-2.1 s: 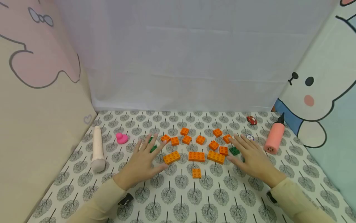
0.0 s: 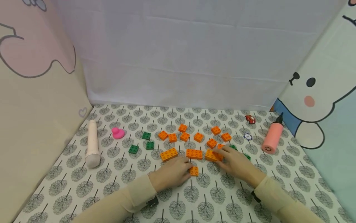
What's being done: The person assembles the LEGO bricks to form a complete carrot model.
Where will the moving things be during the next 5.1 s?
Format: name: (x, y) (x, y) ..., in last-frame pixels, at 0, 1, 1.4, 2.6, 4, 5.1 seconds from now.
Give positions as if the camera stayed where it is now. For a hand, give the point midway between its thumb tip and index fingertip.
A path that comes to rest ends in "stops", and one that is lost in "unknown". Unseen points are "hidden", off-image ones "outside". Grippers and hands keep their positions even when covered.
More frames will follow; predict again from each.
long yellow-orange brick: (212, 156) (195, 167) (194, 168) stops
long orange brick: (194, 154) (194, 154) (194, 154) (194, 154) (194, 154) (208, 161)
right hand: (213, 157) (196, 168) (195, 169) (195, 171) (194, 155) (208, 162)

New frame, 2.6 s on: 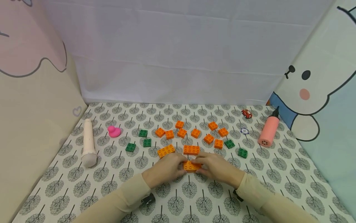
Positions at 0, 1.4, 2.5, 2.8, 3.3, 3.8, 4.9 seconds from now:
long orange brick: (191, 150) (191, 150) (205, 157) (204, 163) stops
left hand: (187, 167) (187, 168) (188, 168) (187, 168) (188, 168) (188, 168) (171, 152)
right hand: (193, 167) (191, 151) (205, 158) (204, 163) (202, 164) stops

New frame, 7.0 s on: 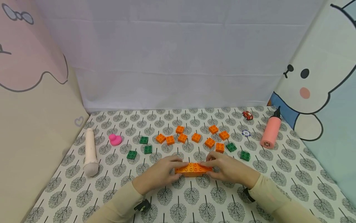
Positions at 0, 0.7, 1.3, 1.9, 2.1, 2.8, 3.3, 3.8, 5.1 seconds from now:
small orange square brick: (220, 147) (220, 147) (220, 147) (220, 148) (220, 147) (215, 154) (209, 164) stops
right hand: (202, 168) (202, 168) (202, 165) (219, 148) (219, 148) (215, 154) (209, 164) (206, 165) (206, 167)

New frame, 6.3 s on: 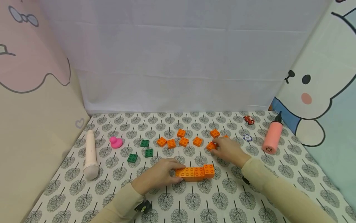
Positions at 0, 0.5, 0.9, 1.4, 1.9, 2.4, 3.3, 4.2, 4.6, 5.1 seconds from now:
small orange square brick: (211, 146) (205, 149) (199, 166) (200, 169) stops
small orange square brick: (162, 142) (162, 142) (162, 142) (162, 142) (162, 142) (162, 142) (162, 142) (164, 143) (162, 144) (184, 161)
left hand: (183, 173) (184, 174) (184, 173) (184, 174) (184, 174) (184, 174) (184, 174) (165, 144) (164, 143) (183, 163)
right hand: (211, 147) (205, 150) (198, 167) (198, 170) (197, 169) (197, 169) (205, 170) stops

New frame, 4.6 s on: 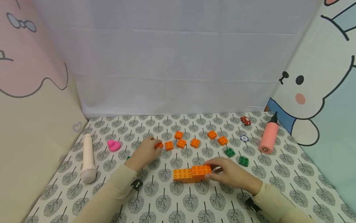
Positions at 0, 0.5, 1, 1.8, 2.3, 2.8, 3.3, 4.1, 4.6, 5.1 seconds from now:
small orange square brick: (159, 146) (180, 163) (187, 171) stops
small orange square brick: (169, 146) (169, 146) (169, 146) (169, 146) (169, 146) (169, 146) (169, 146) (169, 145) (167, 151) (174, 167)
left hand: (161, 145) (179, 164) (187, 174) (188, 172) (188, 172) (188, 172) (187, 162) (171, 145) (170, 151) (177, 167)

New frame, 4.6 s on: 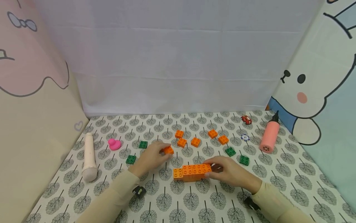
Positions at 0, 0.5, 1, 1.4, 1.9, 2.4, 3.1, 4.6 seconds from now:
small orange square brick: (168, 150) (175, 166) (177, 171) stops
small orange square brick: (223, 140) (223, 140) (223, 140) (223, 140) (223, 140) (223, 140) (223, 140) (212, 150)
left hand: (171, 150) (177, 166) (179, 172) stops
right hand: (203, 169) (203, 169) (202, 169) (202, 169) (202, 170) (203, 169) (204, 164) (211, 150)

